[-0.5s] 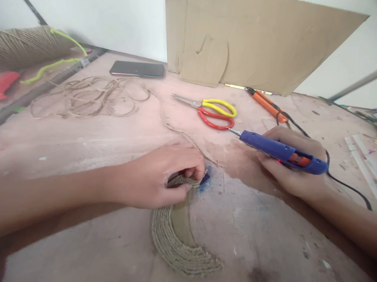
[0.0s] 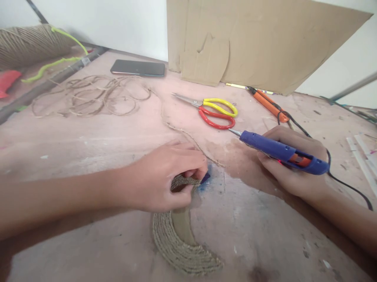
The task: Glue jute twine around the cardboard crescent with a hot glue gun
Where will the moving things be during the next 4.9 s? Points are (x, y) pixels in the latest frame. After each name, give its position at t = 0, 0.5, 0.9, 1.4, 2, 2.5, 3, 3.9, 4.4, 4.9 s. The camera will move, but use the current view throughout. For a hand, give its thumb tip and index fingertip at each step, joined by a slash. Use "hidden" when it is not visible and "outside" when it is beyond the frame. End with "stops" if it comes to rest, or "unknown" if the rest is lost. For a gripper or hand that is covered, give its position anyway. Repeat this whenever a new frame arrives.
blue hot glue gun: (282, 152) (282, 152) (281, 150) (270, 124) (271, 119) (263, 125) (245, 125) stops
left hand: (182, 184)/(194, 187) (203, 212)/(195, 192) (181, 191)/(174, 198) (198, 161)/(202, 175) (194, 159)/(197, 168) (181, 165)/(169, 176) (194, 161)/(174, 182) (198, 181)/(179, 191) (194, 182)/(178, 190) (198, 184)/(178, 190)
right hand: (260, 154)/(262, 156) (258, 154)/(262, 157) (259, 152)/(263, 156) (260, 134)/(272, 131) (261, 130)/(271, 119) (269, 135)/(264, 115) (234, 231)/(213, 219) (220, 216)/(207, 213) (221, 216)/(209, 215) (223, 222)/(208, 220)

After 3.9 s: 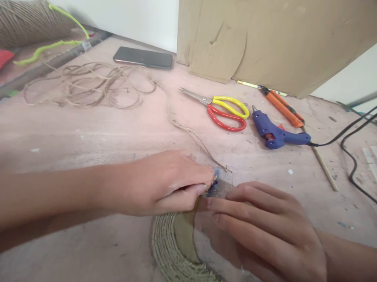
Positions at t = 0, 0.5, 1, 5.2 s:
right hand: (230, 232)/(214, 226) (231, 232)/(216, 227) (233, 239)/(214, 232) (242, 253)/(224, 244)

